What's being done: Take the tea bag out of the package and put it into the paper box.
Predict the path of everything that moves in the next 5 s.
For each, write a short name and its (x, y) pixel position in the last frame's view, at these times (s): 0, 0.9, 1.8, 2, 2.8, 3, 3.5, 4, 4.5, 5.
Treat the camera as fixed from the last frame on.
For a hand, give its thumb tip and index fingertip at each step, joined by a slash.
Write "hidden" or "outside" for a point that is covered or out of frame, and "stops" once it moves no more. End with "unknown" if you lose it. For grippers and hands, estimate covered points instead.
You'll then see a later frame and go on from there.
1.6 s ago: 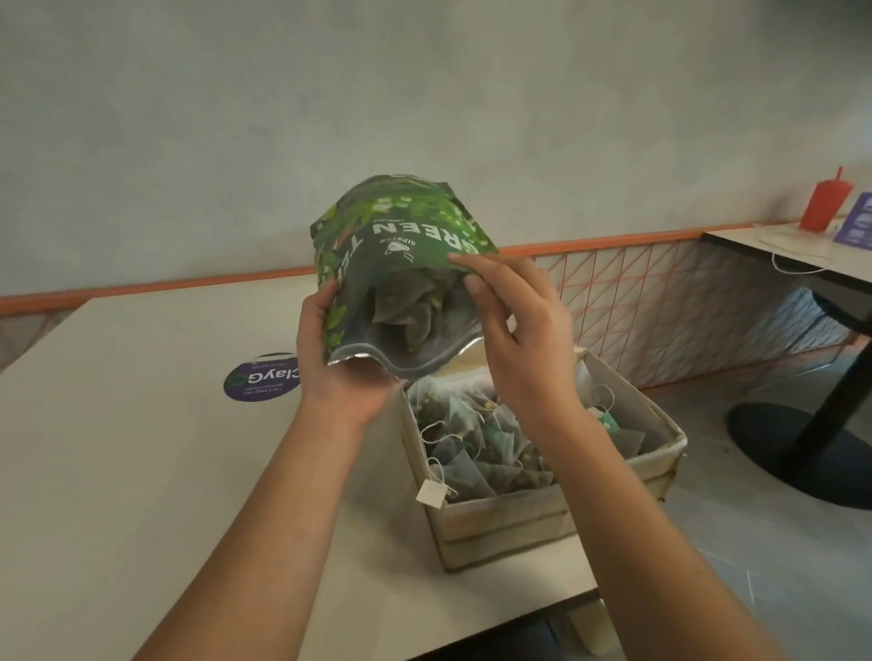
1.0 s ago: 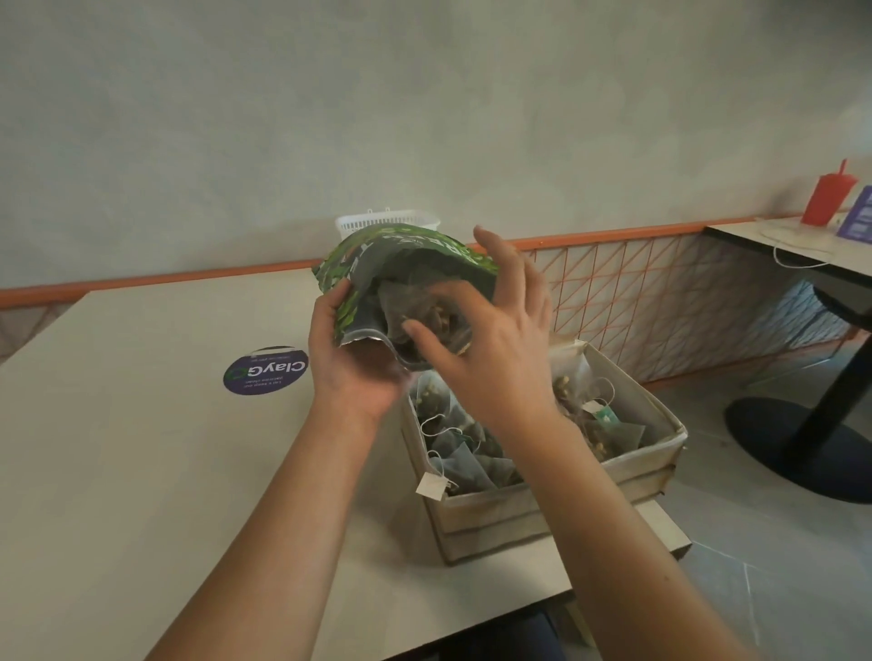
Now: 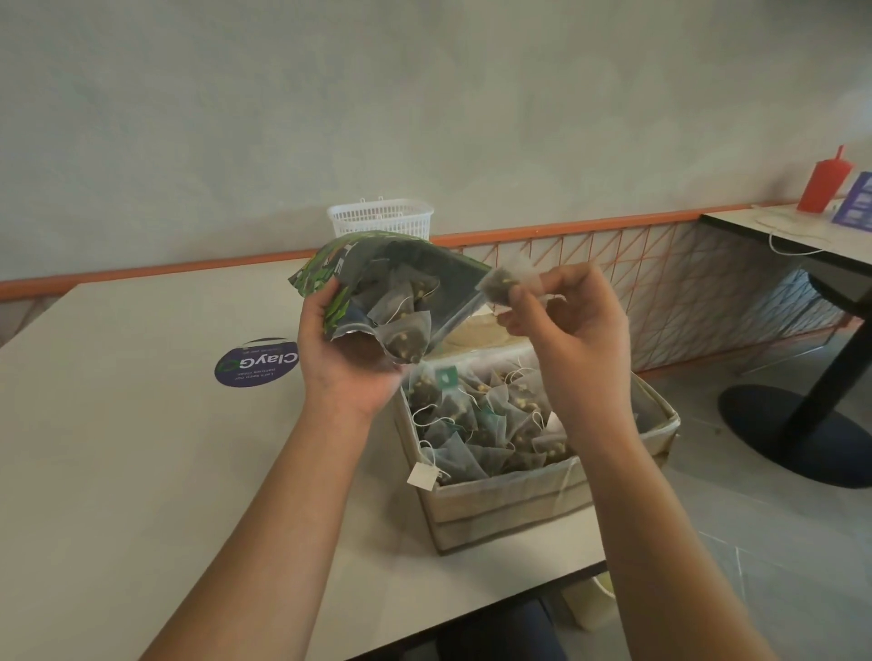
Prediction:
mesh pyramid tea bag: (507, 285) (455, 427) (444, 423) hidden hidden hidden hidden hidden hidden hidden
mesh pyramid tea bag: (406, 339) (396, 339) (393, 341) (392, 343) (437, 322) (491, 282) (491, 408) hidden hidden hidden
mesh pyramid tea bag: hidden hidden hidden hidden (389, 330) (391, 330) (398, 328) (404, 334) (420, 343) (518, 343)
left hand: (346, 281)/(379, 272) (335, 278)/(376, 271) (327, 281)/(365, 279) (330, 282)/(371, 273) (337, 284)/(380, 270) (339, 282)/(370, 266) (346, 283)/(383, 268) (351, 285)/(389, 269) (352, 291)/(398, 285) (358, 279)/(395, 264)
right hand: (518, 290)/(534, 292) (433, 459)/(434, 417) (421, 424)/(425, 433) (425, 403)/(425, 394) (438, 337)/(453, 334) (481, 297)/(492, 297) (490, 408)/(487, 399) (431, 325)/(434, 299) (428, 339)/(424, 336) (525, 340)/(540, 338)

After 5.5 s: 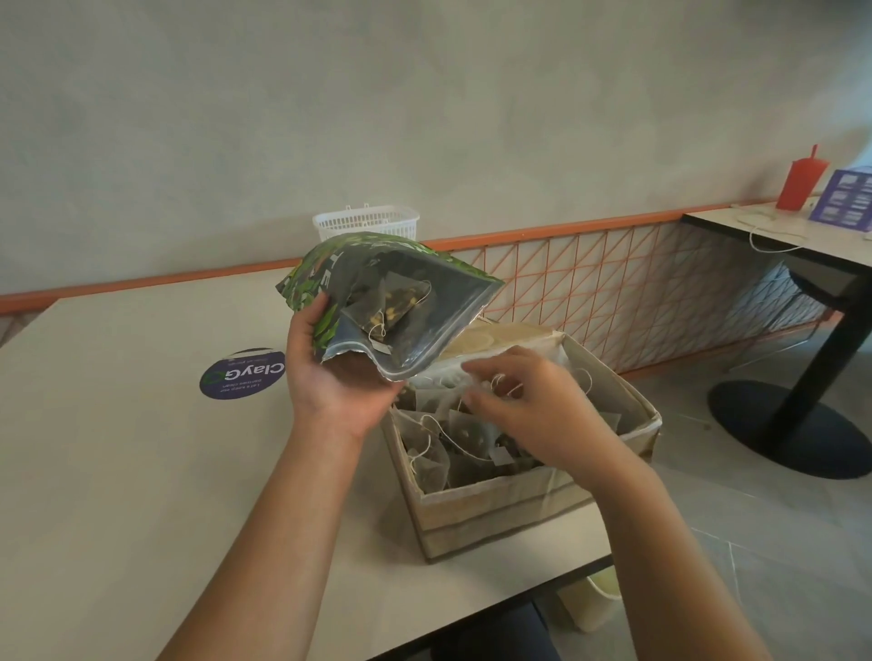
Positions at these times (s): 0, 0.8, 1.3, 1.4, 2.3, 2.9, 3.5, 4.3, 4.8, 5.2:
green tea pouch: (384, 296) (364, 292) (365, 288) (368, 287) (396, 291) (387, 293) (375, 282) (391, 286) stops
mesh pyramid tea bag: hidden (392, 314) (396, 312) (420, 302) (461, 396) stops
mesh pyramid tea bag: hidden hidden hidden hidden hidden hidden (394, 306) (557, 313) (519, 387) (519, 387)
left hand: (338, 292)/(378, 276) (338, 294)/(374, 285) (335, 287)/(370, 278) (334, 284)/(367, 275) (351, 284)/(387, 273) (339, 286)/(373, 274) (347, 283)/(379, 274) stops
right hand: (463, 389)/(457, 363) (408, 318)/(378, 273) (393, 313)/(395, 304) (409, 308)/(413, 298) (477, 374)/(470, 331) (473, 306)/(469, 297) (399, 319)/(398, 282) (534, 323)/(555, 295) (512, 341)/(515, 324) (524, 283)/(524, 262)

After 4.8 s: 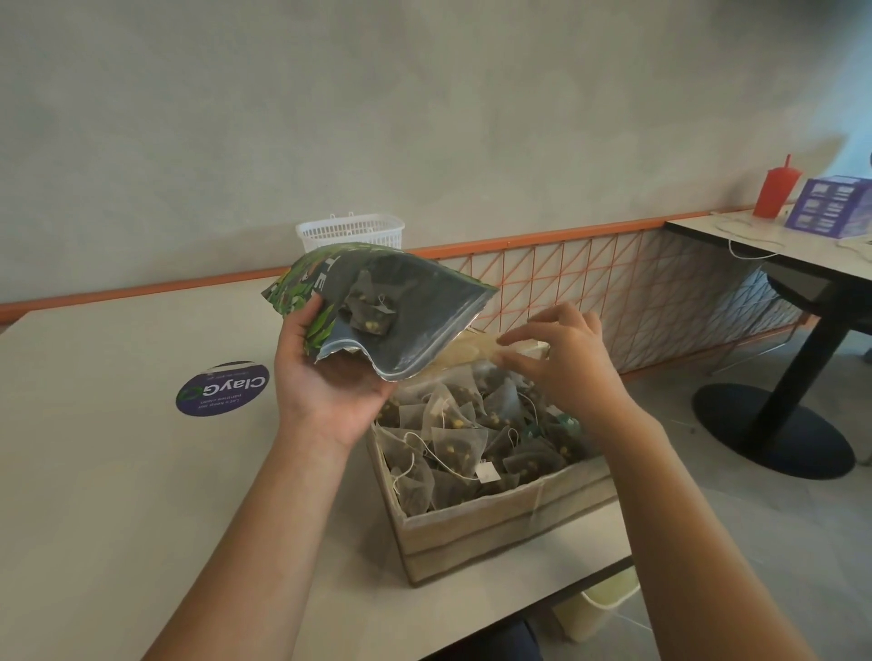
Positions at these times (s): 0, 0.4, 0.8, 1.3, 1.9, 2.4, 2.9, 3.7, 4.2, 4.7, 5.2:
green tea pouch: (376, 301) (372, 300) (370, 269) (377, 272) (381, 284) (388, 294) (428, 291) (420, 287) (416, 286) (404, 282) (403, 283)
mesh pyramid tea bag: hidden hidden hidden (377, 340) (389, 343) (513, 307) (537, 387) hidden hidden hidden hidden
mesh pyramid tea bag: hidden hidden hidden hidden hidden (406, 341) (439, 339) (443, 346) (456, 347) (519, 358) (522, 381)
mesh pyramid tea bag: hidden hidden hidden hidden hidden (385, 308) (420, 304) (418, 313) (412, 309) (398, 303) (396, 304)
left hand: (329, 293)/(367, 282) (325, 294)/(362, 285) (317, 294)/(362, 273) (326, 290)/(370, 275) (338, 298)/(377, 294) (344, 290)/(386, 280) (376, 288)/(416, 280) (376, 300)/(415, 293) (367, 295)/(401, 282) (352, 288)/(393, 268) (353, 288)/(391, 274)
right hand: (497, 354)/(500, 336) (508, 296)/(508, 275) (440, 293)/(427, 266) (447, 291)/(435, 265) (396, 363)/(405, 351) (514, 316)/(520, 323) (541, 400)/(551, 396) (424, 346)/(448, 305) (462, 350)/(470, 356) (529, 349)/(527, 347) (519, 361)/(505, 354)

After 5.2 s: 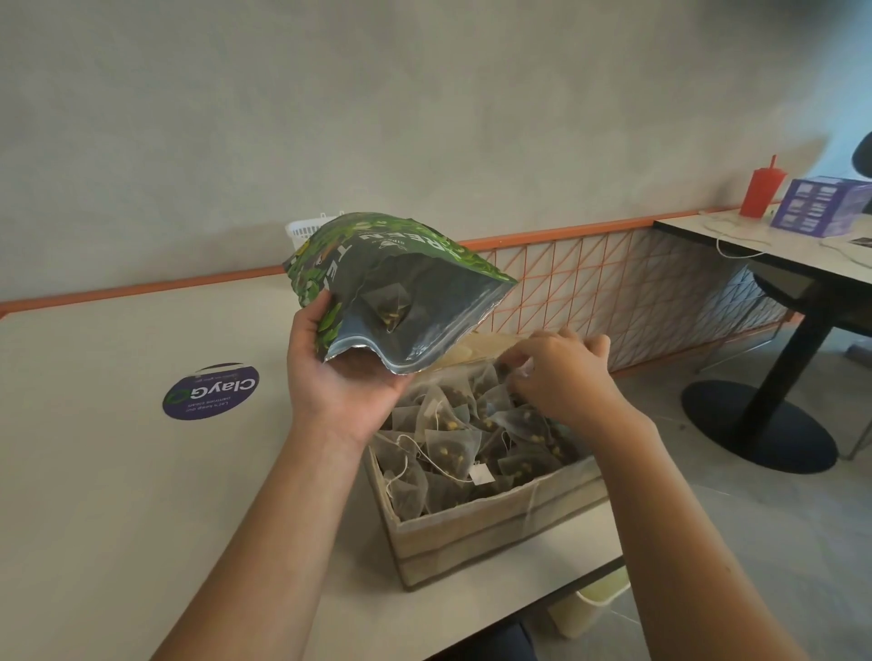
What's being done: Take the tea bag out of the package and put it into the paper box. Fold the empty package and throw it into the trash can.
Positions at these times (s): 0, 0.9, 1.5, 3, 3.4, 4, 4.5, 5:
green tea pouch: (395, 284) (377, 286) (390, 286) (393, 292) (347, 299) (228, 273) (202, 339) (136, 310)
mesh pyramid tea bag: (388, 305) (396, 322) (400, 333) (498, 416) hidden hidden hidden hidden
left hand: (344, 289)/(382, 275) (343, 287)/(377, 283) (335, 288)/(375, 283) (337, 291)/(372, 283) (281, 301)/(318, 293) (119, 308)/(81, 308) (56, 311)/(62, 335) (15, 343)/(62, 380)
right hand: (512, 361)/(498, 354) (393, 323)/(391, 288) (401, 337)/(390, 321) (493, 420)/(486, 423) (433, 314)/(418, 245) (342, 208)/(343, 219) (304, 208)/(293, 220) (250, 233)/(216, 274)

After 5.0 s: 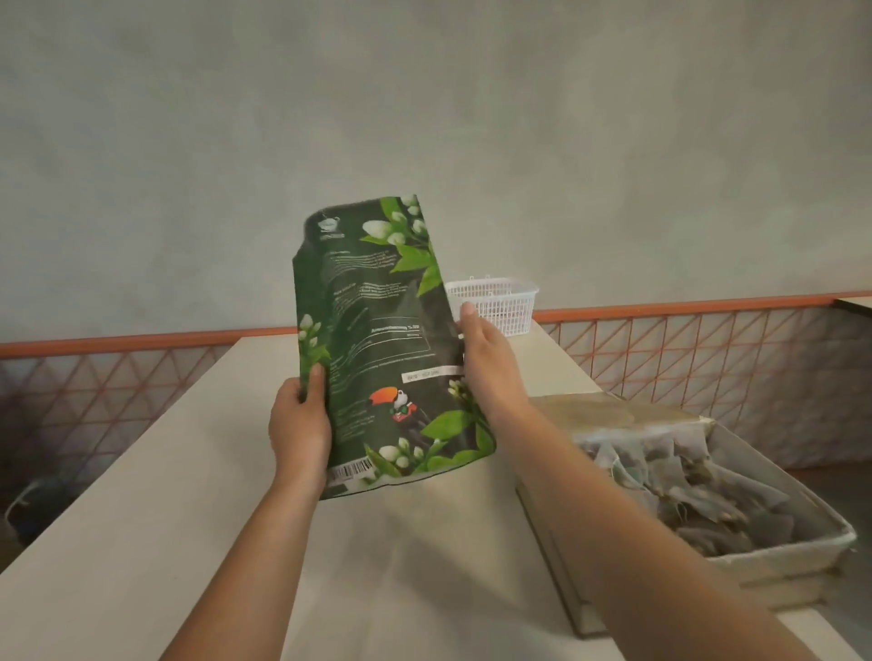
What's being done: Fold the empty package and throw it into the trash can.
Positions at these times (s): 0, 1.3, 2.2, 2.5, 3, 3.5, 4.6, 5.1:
green tea pouch: (384, 348) (338, 323) (304, 328) (344, 341) (403, 238) (425, 255) (545, 252) (714, 315)
left hand: (308, 362)/(323, 392) (245, 390)/(262, 419) (251, 345)/(255, 337) (243, 282)/(266, 291) (335, 233)/(318, 212) (391, 177)/(403, 210) (507, 236)/(517, 218) (732, 282)/(690, 278)
right hand: (476, 299)/(443, 326) (435, 360)/(430, 392) (384, 335)/(373, 325) (417, 295)/(413, 287) (501, 133)/(449, 183) (444, 177)/(462, 193) (613, 226)/(599, 212) (781, 254)/(769, 238)

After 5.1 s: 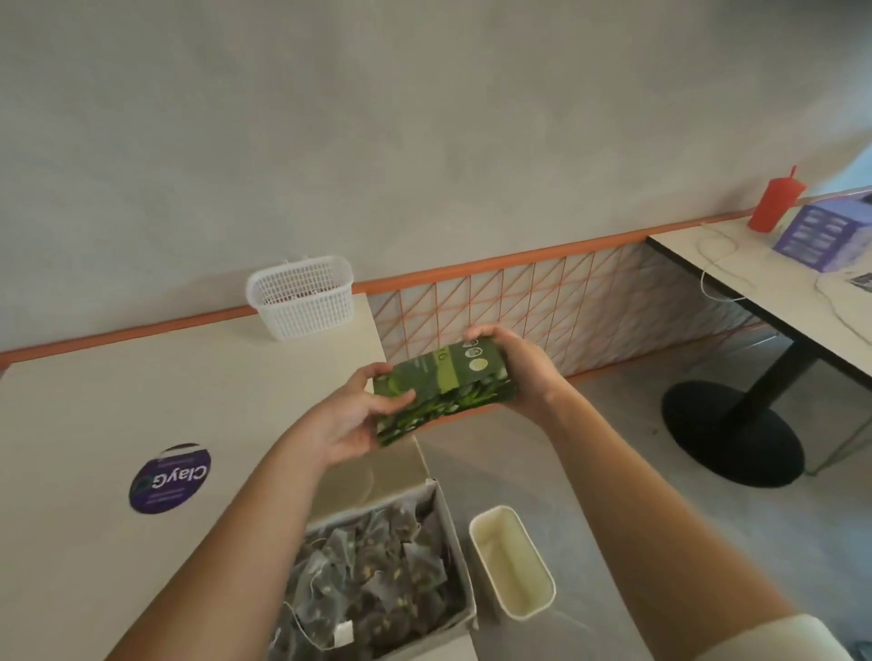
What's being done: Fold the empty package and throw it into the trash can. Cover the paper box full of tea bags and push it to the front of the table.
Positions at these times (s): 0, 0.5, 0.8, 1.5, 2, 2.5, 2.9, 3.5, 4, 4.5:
green tea pouch: (443, 387) (553, 445) (552, 499) (513, 576) stops
cardboard box with hinged lid: (371, 579) (371, 579) (371, 579) (371, 579) (371, 579) (371, 579) (371, 579) (362, 566) (339, 559) (350, 596)
left hand: (416, 406)/(407, 371) (544, 476)/(521, 425) (534, 503)/(527, 485) (504, 538)/(496, 525) (527, 495)/(515, 491) (446, 441)/(448, 431) (285, 510)/(291, 490) (252, 520)/(263, 511) (212, 489)/(233, 476) (200, 553)/(240, 552)
right hand: (484, 346)/(467, 339) (588, 431)/(583, 415) (581, 478)/(575, 465) (527, 584)/(529, 562) (551, 519)/(544, 513) (482, 484)/(474, 483) (433, 478)/(440, 474) (422, 465)/(419, 472) (409, 411)/(402, 411) (424, 485)/(421, 494)

